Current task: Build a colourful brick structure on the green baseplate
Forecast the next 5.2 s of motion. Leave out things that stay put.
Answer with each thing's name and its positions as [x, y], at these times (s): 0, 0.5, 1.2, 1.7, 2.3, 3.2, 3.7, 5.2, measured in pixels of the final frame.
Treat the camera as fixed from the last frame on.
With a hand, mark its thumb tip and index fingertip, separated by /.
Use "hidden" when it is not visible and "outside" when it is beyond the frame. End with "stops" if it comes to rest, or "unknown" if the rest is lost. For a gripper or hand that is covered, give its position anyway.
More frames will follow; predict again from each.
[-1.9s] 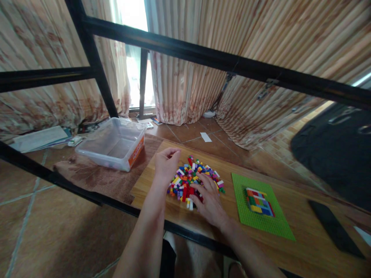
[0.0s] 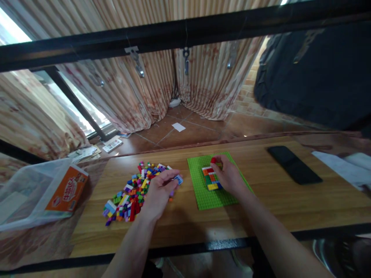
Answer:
red brick: [214, 161] [205, 173] [207, 177] [208, 177] [208, 179] [206, 178] [203, 180] [203, 179]
light blue square brick: [179, 179] [189, 176] [194, 180] [197, 181] [200, 181] [199, 180] [198, 181] [201, 179]
left hand: [180, 180]/[180, 173] [192, 179]/[192, 175] [200, 183]/[199, 180] [196, 185]/[200, 179] [201, 185]/[204, 184] [200, 185]/[202, 187] [200, 185]/[201, 192] [204, 185]/[204, 177]
right hand: [213, 164]/[212, 161] [204, 177]/[203, 175] [209, 182]/[203, 176] [210, 182]/[205, 176] [209, 183]/[204, 177] [207, 182]/[202, 177] [204, 183]/[199, 181] [215, 175]/[214, 175]

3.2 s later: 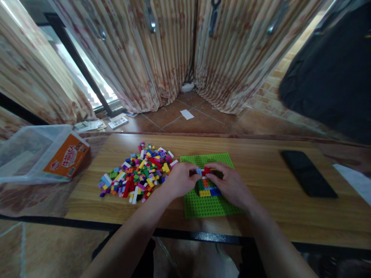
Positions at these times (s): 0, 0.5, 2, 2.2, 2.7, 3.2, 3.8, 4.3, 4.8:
long yellow brick: hidden hidden hidden hidden hidden [165, 166] [198, 163] [216, 160] [214, 165]
small yellow brick: hidden hidden hidden hidden hidden [160, 165] [195, 161] [187, 157] [189, 161]
left hand: [198, 175]/[201, 178] [199, 176]/[199, 183] [203, 176]/[205, 169] [203, 176]/[206, 170] [161, 173]/[171, 167] [163, 171]/[165, 169] [201, 169]/[198, 166] [193, 162]/[189, 163] [193, 166]/[192, 161]
right hand: [207, 174]/[203, 168] [203, 174]/[199, 171] [216, 169]/[215, 168] [215, 168]/[215, 167] [213, 168]/[212, 168] [214, 166]/[212, 166] [199, 167]/[197, 166] [216, 160]/[213, 163] [215, 165]/[212, 169]

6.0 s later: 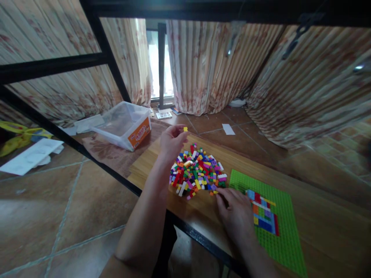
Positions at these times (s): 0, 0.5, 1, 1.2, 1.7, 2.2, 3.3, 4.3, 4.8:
small yellow brick: [185, 129] [142, 120] [133, 121] [136, 122] [157, 121] [242, 173] [246, 183] [244, 183] [248, 186]
small green brick: hidden hidden hidden hidden [196, 169] [283, 197] [273, 197] [262, 195] [263, 196]
left hand: [189, 133]/[188, 128] [145, 122]/[146, 121] [138, 123]/[138, 122] [139, 123]/[140, 122] [161, 125]/[159, 123] [248, 179]/[245, 177] [250, 188]/[251, 186] [246, 187]/[247, 185] [248, 188]/[256, 184]
right hand: [218, 194]/[215, 192] [211, 186]/[211, 184] [169, 164]/[167, 163] [167, 164]/[168, 163] [194, 171]/[191, 170] [290, 203]/[280, 196] [277, 203]/[271, 196] [268, 202]/[261, 193] [267, 202]/[260, 193]

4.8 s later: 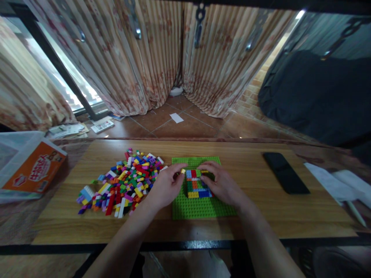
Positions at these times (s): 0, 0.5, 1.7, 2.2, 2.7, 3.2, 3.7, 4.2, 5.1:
small yellow brick: [183, 171] hidden [171, 176] [144, 168] hidden hidden hidden hidden hidden
dark blue brick: hidden hidden hidden hidden [126, 155] [161, 162] [191, 182] stops
left hand: [183, 174]/[189, 166] [189, 184]/[200, 175] [171, 179]/[175, 179] [142, 171]/[150, 167] [136, 166]/[142, 158] [160, 166]/[165, 161] [190, 180]/[189, 181] [191, 184]/[190, 189] [193, 177]/[194, 192]
right hand: [202, 176]/[196, 171] [202, 177]/[196, 172] [201, 179]/[200, 173] [201, 180]/[201, 173] [200, 179]/[200, 173] [200, 172]/[197, 164] [189, 186]/[183, 175] [189, 188]/[186, 182] [191, 188]/[191, 180]

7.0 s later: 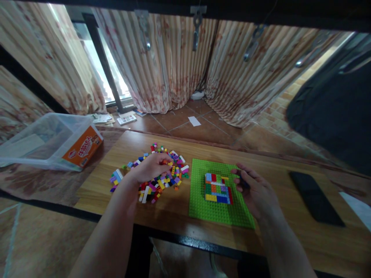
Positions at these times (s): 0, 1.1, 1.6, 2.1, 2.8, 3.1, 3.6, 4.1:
dark blue brick: [243, 183] [194, 187] [183, 185] [182, 190] [182, 190] [182, 190] [182, 190] hidden
white brick: hidden hidden hidden hidden [166, 154] [202, 175] [198, 178] [175, 194]
left hand: [173, 169]/[174, 169] [160, 154]/[162, 156] [151, 159]/[154, 159] [148, 157]/[152, 152] [170, 160]/[170, 154] [205, 185]/[208, 178] [150, 155]/[155, 151] [147, 156]/[149, 158]
right hand: [240, 171]/[238, 166] [185, 189]/[184, 181] [177, 191]/[177, 178] [182, 187]/[179, 181] [191, 183]/[187, 180] [201, 175]/[200, 171] [196, 180]/[198, 175] [182, 188]/[178, 181]

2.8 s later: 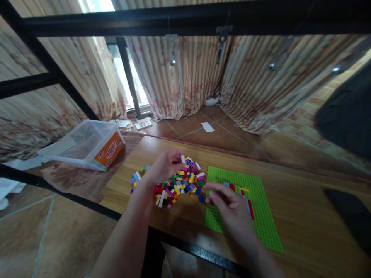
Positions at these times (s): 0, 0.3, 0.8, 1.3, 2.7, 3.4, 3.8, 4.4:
white brick: [183, 160] [221, 184] [216, 186] [192, 200] hidden hidden hidden hidden
left hand: [187, 166]/[188, 159] [224, 195]/[228, 187] [167, 160]/[172, 156] [164, 161]/[166, 162] [228, 184]/[224, 184] [227, 190]/[226, 190] [227, 191]/[227, 191] [225, 192]/[226, 193]
right hand: [210, 191]/[205, 188] [220, 184]/[218, 179] [214, 188]/[215, 183] [199, 196]/[194, 188] [255, 188]/[252, 185] [249, 190]/[244, 187] [249, 191]/[244, 189] [247, 191]/[242, 189]

